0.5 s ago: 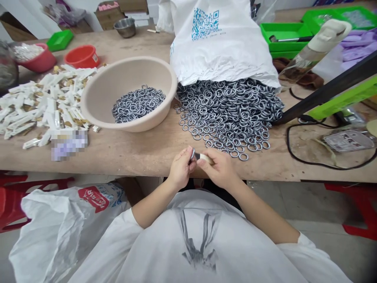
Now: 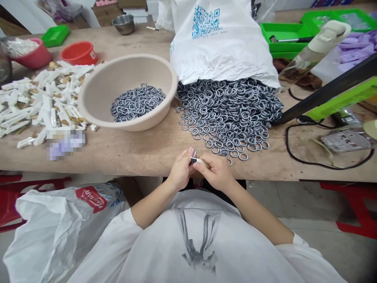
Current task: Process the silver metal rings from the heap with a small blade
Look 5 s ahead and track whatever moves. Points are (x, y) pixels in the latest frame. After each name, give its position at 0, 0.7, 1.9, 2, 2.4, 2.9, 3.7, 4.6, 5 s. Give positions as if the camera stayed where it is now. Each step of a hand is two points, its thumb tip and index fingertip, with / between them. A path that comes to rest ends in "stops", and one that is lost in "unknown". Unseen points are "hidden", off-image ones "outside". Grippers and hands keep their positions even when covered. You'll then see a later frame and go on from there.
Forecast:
small blade with cream handle: (197, 160) (192, 160) (193, 160) (192, 160) (194, 161) (200, 155) (201, 139) (202, 145) (218, 127)
silver metal ring: (194, 154) (188, 153) (188, 153) (189, 153) (190, 154) (192, 157) (178, 156) hidden hidden
silver metal ring: hidden hidden hidden hidden hidden hidden (192, 142) (195, 161) hidden
left hand: (196, 148)/(190, 161) (189, 146)/(186, 159) (192, 147)/(187, 159) (192, 147)/(187, 159) (192, 148)/(188, 161) (194, 152)/(190, 162) (177, 145)/(183, 151) (197, 156)/(192, 171) (140, 91)/(135, 92)
right hand: (195, 162)/(205, 170) (189, 162)/(201, 169) (189, 160)/(201, 169) (189, 161)/(202, 169) (190, 162)/(202, 170) (193, 157)/(195, 150) (190, 142)/(191, 147) (203, 146)/(209, 157) (212, 126)/(216, 132)

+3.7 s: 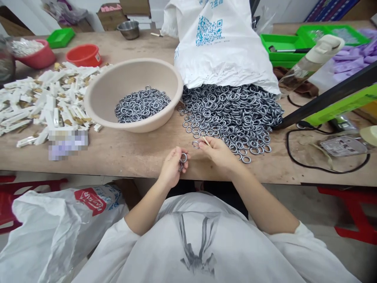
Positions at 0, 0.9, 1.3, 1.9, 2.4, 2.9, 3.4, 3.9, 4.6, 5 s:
small blade with cream handle: (206, 141) (208, 147) (223, 130) (213, 116) (180, 125) (225, 139) (219, 159) (214, 158) (207, 160) (203, 155)
beige plastic basin of rings: (134, 95) (134, 95) (134, 95) (134, 95) (131, 93) (141, 102) stops
silver metal ring: (196, 145) (201, 163) hidden hidden hidden hidden hidden hidden hidden hidden
silver metal ring: hidden hidden hidden hidden hidden (193, 141) (206, 157) (204, 159) (203, 166) (185, 160)
left hand: (183, 147)/(187, 153) (203, 158)/(198, 173) (146, 93)/(142, 94) (198, 128)/(191, 115) (162, 118)/(158, 109) (185, 146)/(190, 137) (207, 151)/(205, 158) (202, 154)/(202, 167) (203, 156)/(201, 171) (186, 152)/(187, 153)
right hand: (195, 144)/(195, 149) (209, 148)/(214, 160) (217, 129)/(220, 135) (217, 115)/(210, 108) (183, 124)/(174, 119) (225, 140)/(212, 131) (210, 160)/(206, 152) (207, 158)/(205, 156) (209, 159)/(215, 169) (203, 159)/(207, 155)

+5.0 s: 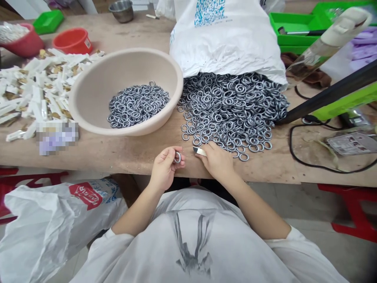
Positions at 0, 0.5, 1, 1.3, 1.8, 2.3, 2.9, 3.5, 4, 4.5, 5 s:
small blade with cream handle: (199, 151) (204, 159) (205, 151) (204, 152) (195, 160) (208, 157) (203, 162) (196, 166) (197, 143) (202, 150) (207, 146)
silver metal ring: hidden (197, 156) (196, 150) (196, 152) (193, 154) (183, 156) hidden hidden hidden hidden hidden
silver metal ring: hidden hidden hidden hidden hidden hidden (196, 158) (193, 158) (176, 159) hidden hidden
silver metal ring: hidden hidden hidden hidden hidden hidden hidden hidden hidden (191, 154) (195, 162)
left hand: (177, 149)/(180, 149) (195, 152)/(195, 165) (199, 151)/(194, 164) (199, 150)/(192, 165) (194, 150)/(189, 166) (186, 152)/(190, 152) (195, 156)/(197, 169) (193, 154)/(190, 168) (178, 153)/(181, 151) (192, 152)/(191, 160) (194, 154)/(192, 168)
right hand: (199, 155)/(203, 151) (193, 160)/(196, 154) (195, 149)/(194, 155) (197, 149)/(197, 152) (195, 162)/(205, 171) (204, 161)/(210, 157) (196, 159)/(197, 156) (195, 166)/(202, 174) (198, 145)/(200, 142) (193, 152)/(194, 158) (199, 150)/(198, 155)

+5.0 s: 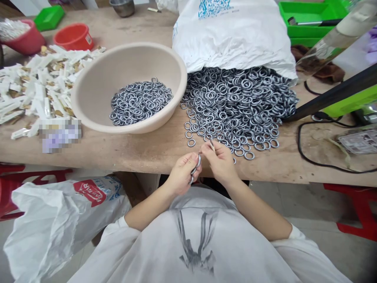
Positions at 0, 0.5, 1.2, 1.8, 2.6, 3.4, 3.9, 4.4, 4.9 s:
small blade with cream handle: (211, 145) (199, 162) (199, 143) (203, 153) (200, 139) (205, 153) (201, 163) (209, 147) (221, 143)
silver metal ring: (199, 161) (194, 159) (180, 164) (188, 175) (181, 179) (184, 180) (186, 181) hidden hidden
silver metal ring: (191, 142) (191, 142) (189, 147) (190, 153) (182, 159) (187, 169) (188, 174) hidden hidden
left hand: (199, 152)/(196, 167) (196, 154)/(192, 167) (178, 147)/(179, 151) (191, 146)/(190, 160) (185, 154)/(185, 165) (197, 155)/(193, 168) (197, 158)/(192, 167) unknown
right hand: (203, 148)/(202, 154) (199, 160)/(208, 171) (187, 145)/(193, 151) (197, 152)/(199, 155) (193, 141)/(197, 140) (194, 156)/(197, 157) (201, 165)/(202, 176) (211, 145)/(207, 158) (223, 145)/(216, 151)

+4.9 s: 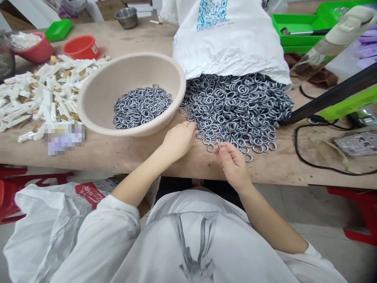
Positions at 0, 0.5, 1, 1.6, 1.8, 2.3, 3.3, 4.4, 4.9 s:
small blade with cream handle: (219, 145) (216, 149) (208, 160) (199, 165) (201, 157) (190, 138) (193, 160) (204, 159) (198, 165)
silver metal ring: hidden (199, 145) (200, 159) (195, 159) (196, 165) (175, 158) hidden hidden hidden
left hand: (194, 133)/(192, 127) (196, 143)/(196, 148) (195, 152)/(197, 165) (196, 151)/(192, 167) (197, 157)/(193, 172) (177, 152)/(180, 150) (192, 151)/(187, 164) (200, 158)/(195, 169) (199, 156)/(191, 167)
right hand: (220, 148)/(215, 153) (211, 151)/(209, 144) (193, 167)/(196, 155) (197, 169)/(203, 175) (202, 156)/(208, 167) (193, 141)/(195, 141) (193, 157)/(201, 167) (195, 160)/(197, 158) (197, 166)/(203, 175)

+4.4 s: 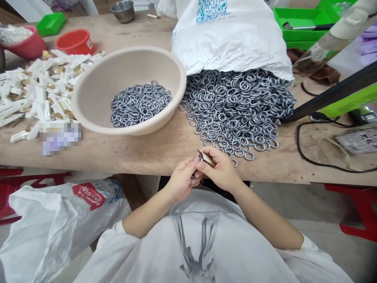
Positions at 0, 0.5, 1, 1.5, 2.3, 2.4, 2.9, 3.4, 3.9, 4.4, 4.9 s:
small blade with cream handle: (206, 158) (200, 163) (205, 161) (209, 142) (200, 162) (200, 164) (201, 134) (205, 147) (205, 154) (201, 162) (204, 135)
silver metal ring: (198, 160) (197, 158) (196, 161) (184, 161) hidden hidden hidden hidden hidden hidden hidden
silver metal ring: hidden hidden hidden hidden (195, 162) (195, 163) (180, 161) hidden hidden hidden hidden
silver metal ring: hidden hidden hidden hidden hidden hidden hidden (201, 161) (197, 157) (196, 155) (186, 157)
left hand: (202, 157)/(196, 168) (201, 155)/(192, 166) (199, 159)/(193, 170) (188, 152)/(191, 152) (193, 154)/(192, 166) (194, 157)/(193, 169) (185, 154)/(187, 157) (199, 153)/(198, 164) (202, 155)/(196, 169) (198, 152)/(192, 168) (191, 157)/(192, 160)
right hand: (197, 159)/(198, 156) (199, 165)/(205, 174) (200, 156)/(201, 157) (201, 145)/(209, 151) (199, 163)/(211, 174) (199, 161)/(211, 173) (204, 137)/(207, 136) (198, 150)/(201, 161) (193, 158)/(195, 155) (199, 163)/(208, 170) (204, 139)/(209, 136)

